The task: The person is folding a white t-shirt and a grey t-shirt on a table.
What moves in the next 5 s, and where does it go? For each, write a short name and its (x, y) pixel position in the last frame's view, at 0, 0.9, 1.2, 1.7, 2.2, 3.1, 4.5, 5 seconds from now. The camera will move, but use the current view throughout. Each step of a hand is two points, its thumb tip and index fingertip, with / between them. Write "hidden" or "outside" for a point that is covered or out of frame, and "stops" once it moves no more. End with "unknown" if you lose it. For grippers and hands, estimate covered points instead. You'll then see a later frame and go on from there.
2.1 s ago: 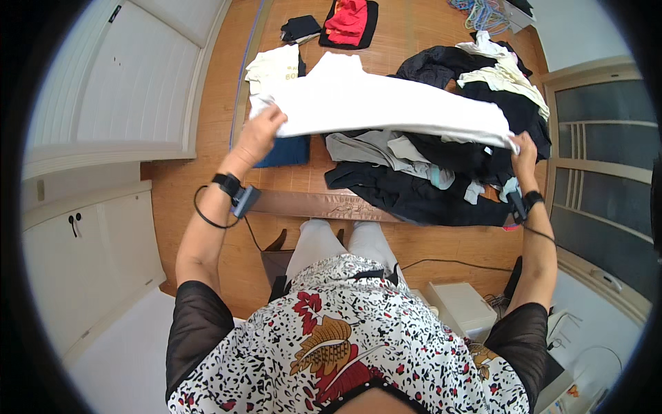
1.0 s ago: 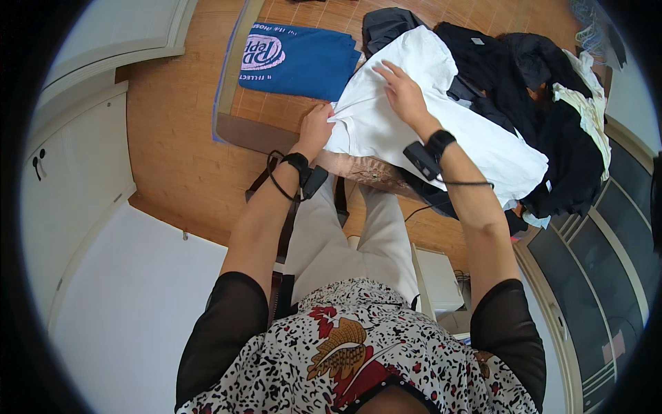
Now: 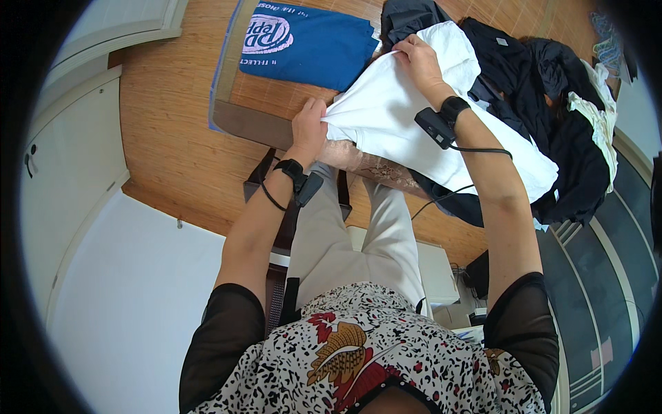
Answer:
white t-shirt: (429, 124) (447, 129) (445, 134) (437, 130) (446, 133) (457, 142) (446, 135) (443, 133)
left hand: (321, 113)/(323, 109) (348, 96)/(350, 88) (337, 128)/(338, 115) (355, 86)/(340, 76) (401, 61)/(394, 49) (423, 72)/(442, 74) (431, 26)/(423, 29) (427, 42)/(417, 33)
right hand: (399, 50)/(396, 45) (387, 151)/(384, 140) (420, 118)/(424, 110) (438, 79)/(450, 82) (454, 90)/(458, 82) (454, 115)/(453, 95) (451, 84)/(459, 73) (452, 85)/(460, 94)

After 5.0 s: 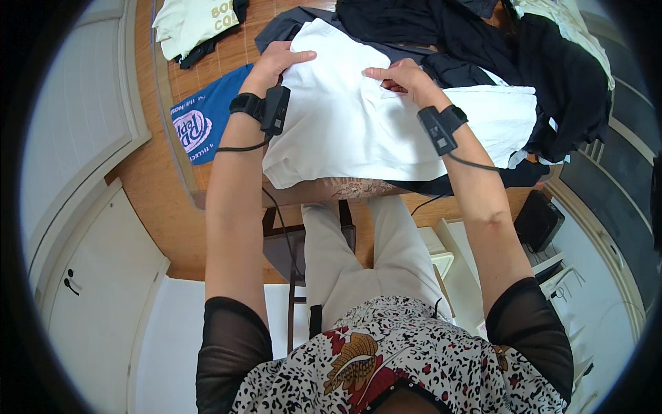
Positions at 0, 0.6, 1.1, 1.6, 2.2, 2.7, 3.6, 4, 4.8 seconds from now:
white t-shirt: (385, 126) (384, 133) (408, 131) (375, 140) (383, 135) (381, 137) (470, 146) (475, 132) (490, 129)
left hand: (315, 50)/(307, 46) (298, 81)/(307, 75) (279, 104)/(279, 103) (281, 97)/(283, 99) (269, 88)/(270, 87) (301, 104)/(288, 93) (382, 162)/(401, 167) (405, 113)/(403, 104) (437, 111)/(427, 109)
right hand: (367, 74)/(383, 76) (369, 90)/(363, 60) (368, 144)/(354, 128) (372, 108)/(370, 91) (378, 95)/(385, 92) (373, 110)/(387, 97) (374, 156)/(383, 127) (525, 143)/(518, 133) (469, 151)/(474, 130)

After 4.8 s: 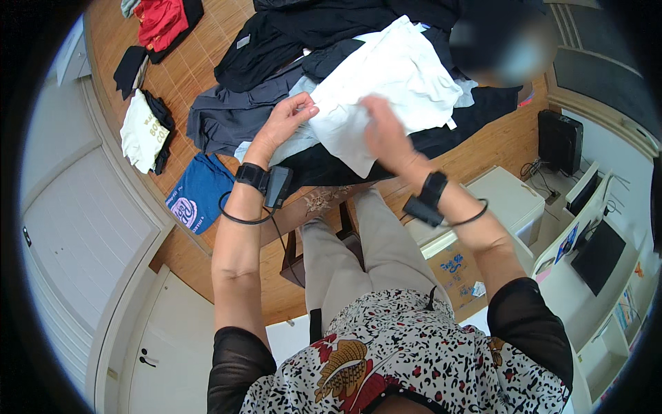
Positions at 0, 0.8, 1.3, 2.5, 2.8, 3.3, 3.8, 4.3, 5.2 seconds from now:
white t-shirt: (385, 88) (374, 100) (371, 98) (385, 88) (358, 90) (221, 115) (277, 156) (256, 136) (276, 121)
left hand: (319, 109)/(312, 114) (312, 100)/(302, 109) (311, 100)/(309, 101) (317, 126)/(339, 109) (297, 119)/(302, 103) (208, 164)/(197, 149) (288, 219)/(293, 210) (200, 154)/(219, 141) (245, 148)/(254, 151)
right hand: (375, 122)/(364, 102) (396, 47)/(396, 45) (396, 44)/(397, 41) (373, 149)/(366, 136) (423, 106)/(397, 94) (324, 83)/(271, 84) (341, 176)/(323, 173) (288, 119)/(291, 107) (310, 97)/(327, 81)

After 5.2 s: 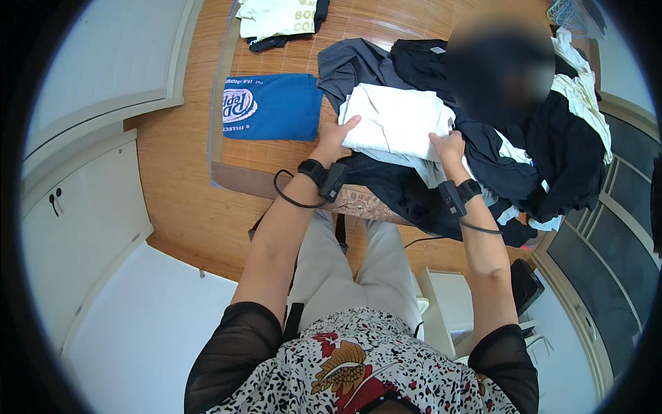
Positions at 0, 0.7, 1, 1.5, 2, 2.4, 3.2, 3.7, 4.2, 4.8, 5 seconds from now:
white t-shirt: (396, 121) (310, 111) (277, 103) (272, 104) stops
left hand: (358, 115)/(352, 122) (261, 111)/(265, 102) (228, 106)/(221, 99) (239, 115)/(230, 115) (236, 95)/(230, 92) (240, 83)/(238, 81) (233, 125)/(226, 127) (227, 130)/(225, 133) (262, 112)/(252, 92) (250, 109)/(232, 90) (243, 117)/(223, 101)
right hand: (432, 132)/(449, 132) (349, 135)/(350, 114) (309, 119)/(319, 108) (311, 107)/(321, 106) (319, 88)/(325, 92) (315, 85)/(322, 88) (316, 131)/(327, 129) (330, 127)/(334, 129) (287, 112)/(284, 89) (311, 112)/(322, 89) (354, 132)/(357, 111)

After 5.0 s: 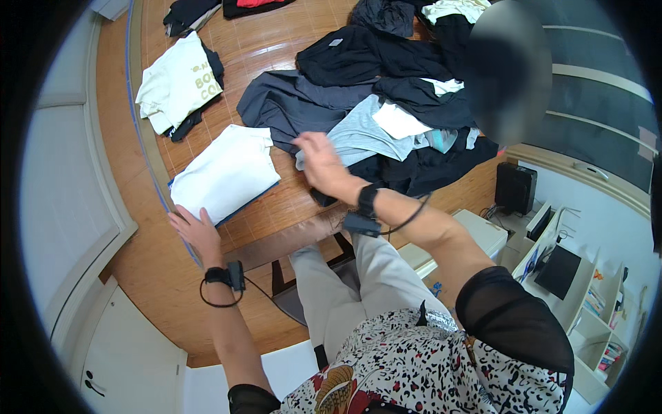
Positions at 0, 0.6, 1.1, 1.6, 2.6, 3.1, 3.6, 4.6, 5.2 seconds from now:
grey t-shirt: (357, 135) (405, 129) (541, 121) (623, 99) (523, 197) (483, 170) (459, 172) (441, 185) (450, 191)
left hand: (204, 206)/(177, 203) (372, 163)/(346, 117) (477, 111)/(480, 83) unknown
right hand: (311, 157)/(302, 138) (455, 89)/(455, 89) (624, 117)/(608, 111) unknown

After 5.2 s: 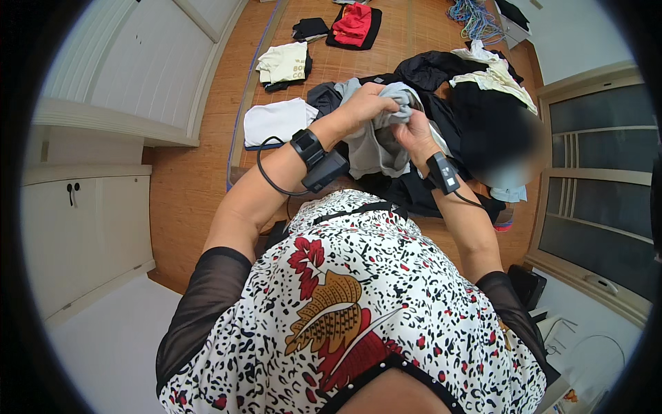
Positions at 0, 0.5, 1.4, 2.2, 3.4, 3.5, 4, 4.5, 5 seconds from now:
grey t-shirt: (378, 135) (379, 124) (370, 126) (389, 117) (399, 120) (418, 127) (420, 135) (405, 125) (408, 140)
left hand: (400, 104)/(404, 103) (381, 78)/(385, 79) (375, 87)/(385, 89) (350, 96)/(350, 84) (426, 129)/(435, 125) (427, 137)/(435, 134) (423, 128)/(428, 133) (438, 123)/(442, 126) (428, 137)/(437, 132)
right hand: (401, 99)/(392, 92) (393, 94)/(381, 90) (432, 88)/(422, 86) (430, 72)/(408, 83) (406, 111)/(395, 106) (409, 109)/(399, 104) (409, 103)/(402, 101) (409, 106)/(398, 97) (418, 91)/(385, 87)

